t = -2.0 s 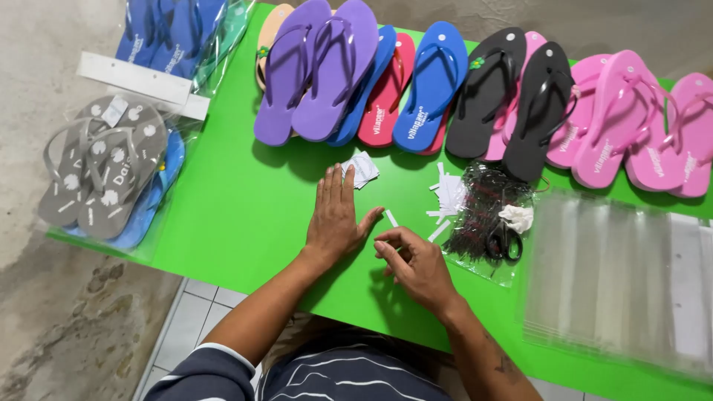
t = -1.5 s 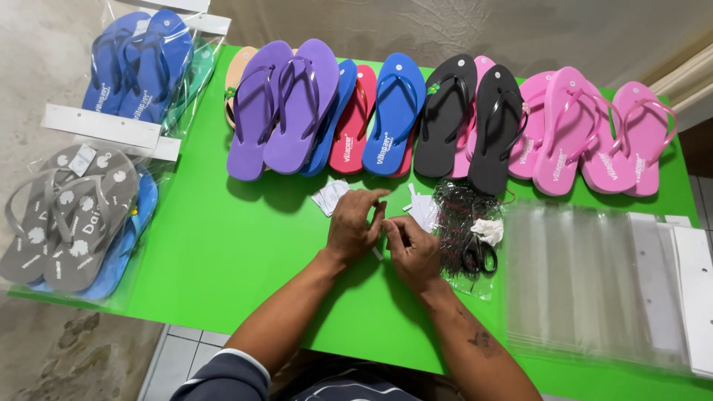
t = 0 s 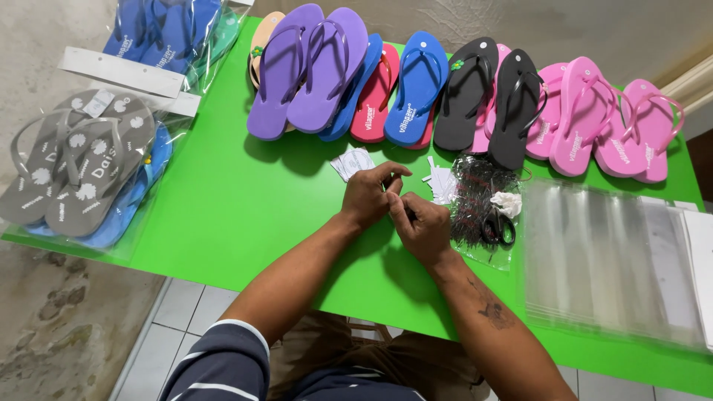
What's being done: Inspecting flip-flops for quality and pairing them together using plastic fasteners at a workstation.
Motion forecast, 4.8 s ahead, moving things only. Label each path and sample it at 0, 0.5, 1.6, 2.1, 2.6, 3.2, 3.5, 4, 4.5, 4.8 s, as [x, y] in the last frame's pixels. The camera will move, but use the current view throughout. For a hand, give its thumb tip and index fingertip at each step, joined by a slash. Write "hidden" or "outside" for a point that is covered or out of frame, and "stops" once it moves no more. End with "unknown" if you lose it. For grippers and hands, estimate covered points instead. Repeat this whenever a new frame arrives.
pink flip-flop: [579, 116] [579, 116] [579, 116] [579, 116] [579, 116] [579, 109] [637, 79] [391, 143] [418, 159] [427, 163]
pink flip-flop: [616, 134] [616, 134] [616, 134] [616, 134] [616, 134] [616, 134] [616, 134] [616, 134] [601, 107] [602, 107]
left hand: [396, 180]/[406, 172] [396, 182]/[407, 178] [409, 189]/[411, 177] [403, 156]/[417, 153] [415, 160]/[428, 158] [419, 163]/[432, 164] [421, 161]/[434, 155] [425, 149]/[420, 136] [425, 164]/[418, 166] [426, 169]/[429, 166]
right hand: [392, 194]/[401, 219] [407, 186]/[413, 211] [406, 187]/[412, 211] [407, 180]/[411, 205] [645, 92]/[646, 98] [551, 138]/[595, 142] [639, 103]/[637, 116] [418, 197]/[435, 167] [579, 135]/[611, 135] [586, 137]/[618, 136]

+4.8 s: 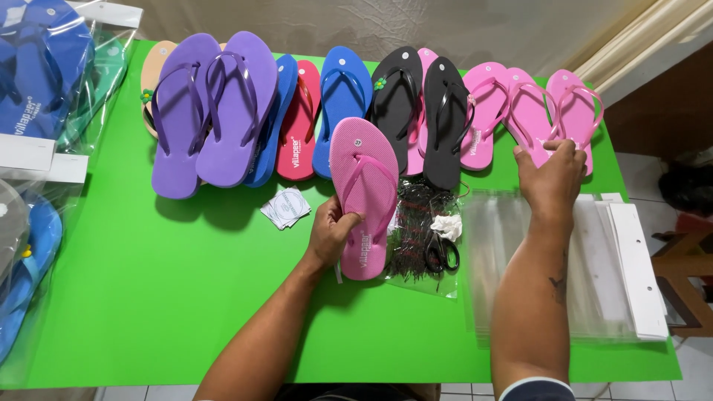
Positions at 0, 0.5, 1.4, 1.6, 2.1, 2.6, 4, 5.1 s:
pink flip-flop: [364, 197] [366, 198] [366, 201] [368, 201] [366, 199] [347, 204] [344, 184] [365, 201]
pink flip-flop: [483, 115] [483, 115] [484, 115] [491, 111] [528, 88] [378, 156] [452, 208] [429, 207]
pink flip-flop: [530, 114] [529, 114] [506, 142] stops
left hand: [362, 214]/[365, 208] [362, 213]/[366, 208] [364, 215]/[359, 213] [365, 216]/[359, 215] [364, 207]/[368, 199] [347, 193]/[347, 201] [338, 212]/[289, 169] [349, 212]/[333, 181]
right hand: [518, 150]/[547, 146] [518, 153]/[557, 148] [464, 160]/[504, 147] [477, 153]/[489, 164] [577, 129]/[568, 154] [412, 212]/[402, 213] [451, 208]/[426, 205] [438, 213]/[449, 207]

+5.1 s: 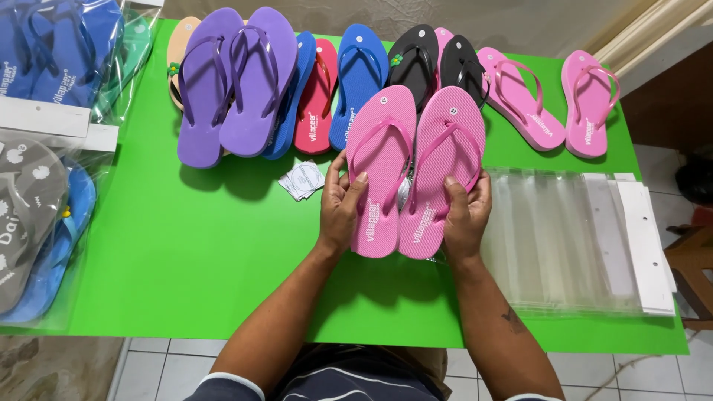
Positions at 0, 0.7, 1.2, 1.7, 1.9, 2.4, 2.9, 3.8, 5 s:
pink flip-flop: [379, 169] [376, 159] [379, 158] [348, 164] [348, 165] [371, 179] [406, 202] [362, 179] [356, 173]
pink flip-flop: [441, 172] [459, 168] [457, 168] [476, 180] [480, 180] [451, 187] [427, 199] [400, 218] [393, 201]
left hand: [364, 177]/[349, 148] [371, 190]/[333, 151] [361, 182]/[334, 143] [332, 182]/[383, 160] [330, 179]/[382, 162] [351, 178]/[388, 224] [399, 209]/[408, 190] [376, 184]/[343, 157] [331, 183]/[323, 154]
right hand: [449, 177]/[461, 171] [428, 198]/[467, 192] [437, 193]/[462, 193] [488, 210]/[430, 166] [472, 189]/[430, 164] [468, 176]/[434, 197] [436, 184]/[406, 216] [443, 190]/[402, 181] [393, 202]/[388, 178]

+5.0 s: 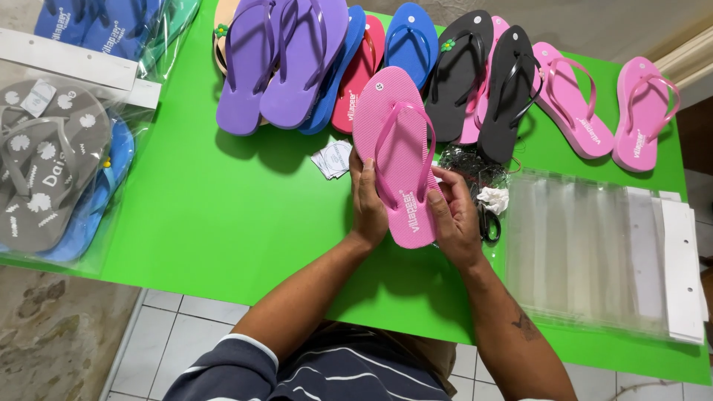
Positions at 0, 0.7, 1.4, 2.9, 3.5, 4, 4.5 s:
pink flip-flop: [432, 189] [432, 197] [435, 192] [437, 119] [430, 135] [433, 156] [434, 159]
left hand: [372, 163]/[366, 133] [370, 168]/[360, 136] [398, 167]/[368, 132] [411, 167]/[396, 151] [380, 137]/[403, 160] [388, 144]/[418, 164] [390, 146]/[419, 170]
right hand: [433, 190]/[430, 165] [407, 210]/[426, 163] [407, 209]/[430, 162] [418, 202]/[443, 166] [438, 234]/[441, 177] [466, 235]/[471, 188] [464, 225]/[463, 187]

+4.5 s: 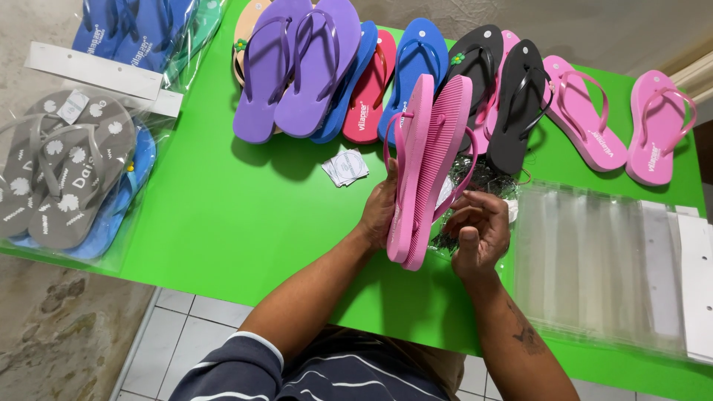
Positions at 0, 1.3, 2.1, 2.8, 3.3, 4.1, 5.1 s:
pink flip-flop: [409, 167] [417, 177] [436, 200] [328, 239] [326, 251] [327, 255] [334, 247]
pink flip-flop: [439, 169] [440, 185] [482, 246] [395, 240] [377, 243] [379, 248] [386, 240]
left hand: [397, 156]/[425, 179] [407, 164]/[423, 199] [425, 180]/[429, 197] [322, 258]/[296, 222] [316, 257]/[286, 217] [344, 277]/[310, 209] [338, 268]/[331, 228]
right hand: [468, 235]/[469, 197] [472, 220]/[468, 198] [470, 204]/[463, 201] [415, 217]/[414, 202] [379, 271]/[404, 239] [360, 314]/[384, 282] [392, 281]/[416, 253]

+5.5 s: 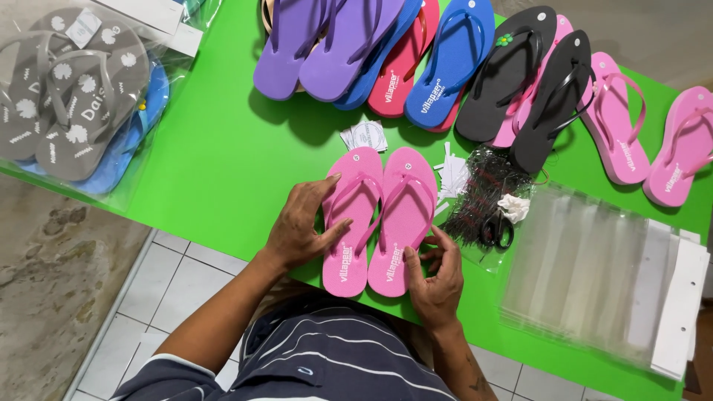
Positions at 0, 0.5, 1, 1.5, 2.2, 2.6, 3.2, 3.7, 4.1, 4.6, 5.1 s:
pink flip-flop: [352, 221] [356, 220] [355, 219] [352, 204] [345, 187] stops
pink flip-flop: [402, 221] [408, 225] [406, 226] [404, 217] [401, 195] stops
left hand: [351, 225]/[335, 177] [339, 160]/[334, 138] [353, 186]/[339, 183] [336, 188]/[343, 174] [419, 228]/[411, 194] [467, 224]/[482, 199] [465, 241]/[467, 212] [499, 232]/[503, 199] [508, 233]/[495, 186] stops
right hand: [407, 252]/[433, 228] [418, 250]/[443, 228] [415, 241]/[442, 224] [425, 233]/[434, 215] [480, 182]/[490, 173] [488, 185]/[488, 188] [617, 144]/[614, 125] [547, 161]/[550, 144] [505, 156]/[507, 147] [503, 163]/[505, 146] [513, 165]/[513, 160]

